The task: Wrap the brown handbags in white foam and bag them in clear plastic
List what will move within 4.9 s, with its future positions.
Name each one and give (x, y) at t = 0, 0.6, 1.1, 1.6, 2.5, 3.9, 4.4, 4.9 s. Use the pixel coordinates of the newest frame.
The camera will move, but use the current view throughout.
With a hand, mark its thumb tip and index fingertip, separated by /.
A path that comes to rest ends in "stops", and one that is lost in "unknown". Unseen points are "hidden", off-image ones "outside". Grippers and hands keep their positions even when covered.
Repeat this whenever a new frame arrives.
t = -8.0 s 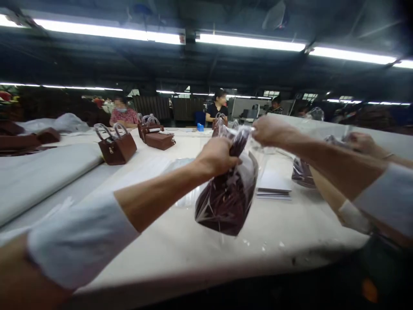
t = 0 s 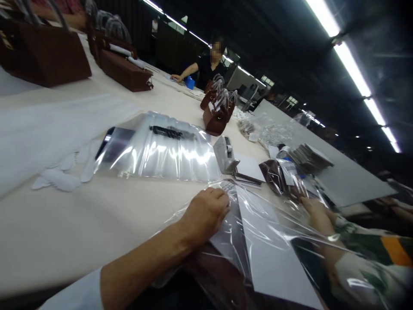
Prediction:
brown handbag in clear plastic bag: (229, 263) (228, 246) (235, 224) (215, 227) (231, 223) (205, 212) (206, 216) (206, 216)
white cardboard insert: hidden (258, 224) (279, 191) hidden hidden hidden hidden hidden
left hand: (230, 210)/(229, 213) (266, 265)/(278, 255) (306, 254)/(292, 233) (253, 177)/(229, 145) (276, 151)/(249, 154) (197, 107)/(207, 121) (212, 129)/(230, 139) (242, 140)/(270, 132)

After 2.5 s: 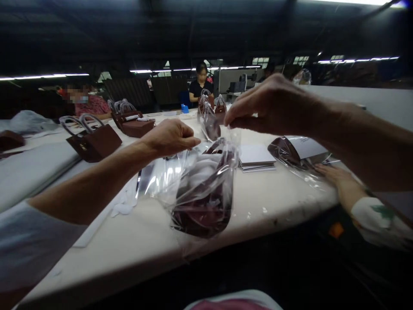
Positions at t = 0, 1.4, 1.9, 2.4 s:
left hand: (202, 143)/(187, 152) (162, 139)/(172, 142) (172, 146)/(185, 147) (184, 146)/(199, 134)

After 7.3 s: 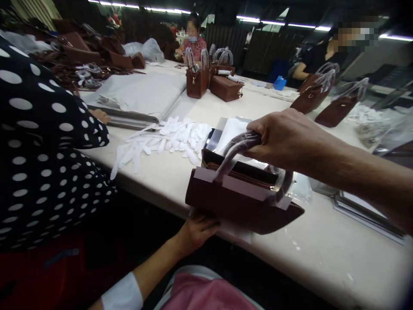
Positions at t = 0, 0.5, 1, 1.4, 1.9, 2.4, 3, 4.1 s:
brown handbag: (240, 196) (229, 173) (229, 173) (229, 173) (229, 173) (229, 173) (242, 194) (239, 193)
white foam wrapping sheet: (232, 138) (236, 131) (240, 147) (249, 92) (254, 74) (269, 72) (252, 146) hidden
left hand: (213, 229)/(220, 227) (210, 223)/(215, 220) (170, 147)/(171, 149) (258, 79)/(243, 77) (266, 74)/(246, 64) (283, 74)/(269, 69) (244, 166)/(244, 143) unknown
right hand: (245, 151)/(257, 149) (258, 139)/(257, 130) (255, 132)/(254, 136) (250, 104)/(240, 106) (269, 70)/(263, 75) (266, 89)/(253, 87) (272, 141)/(262, 147) (262, 184)/(267, 162)

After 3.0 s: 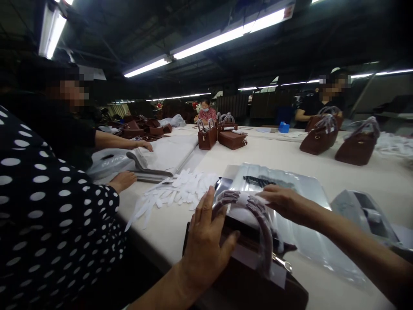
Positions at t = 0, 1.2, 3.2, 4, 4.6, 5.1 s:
brown handbag: (245, 267) (242, 264) (284, 290) (273, 272) (267, 272) (270, 266)
white foam wrapping sheet: (245, 207) hidden (308, 301) outside outside (328, 283)
right hand: (262, 202)/(257, 207) (257, 257)/(261, 226) (313, 247)/(307, 252) outside outside outside

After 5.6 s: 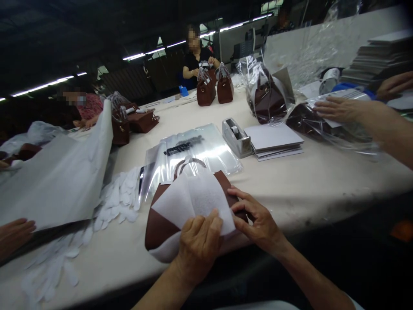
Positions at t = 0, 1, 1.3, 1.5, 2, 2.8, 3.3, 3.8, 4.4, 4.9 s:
white foam wrapping sheet: (192, 207) hidden hidden hidden (192, 204) (188, 205) (190, 204) (185, 210) (190, 206) (198, 195)
piece of clear tape: hidden hidden hidden (240, 132) (250, 150) (227, 231) (240, 234) hidden hidden hidden
right hand: (232, 217)/(232, 215) (255, 131)/(255, 131) unknown

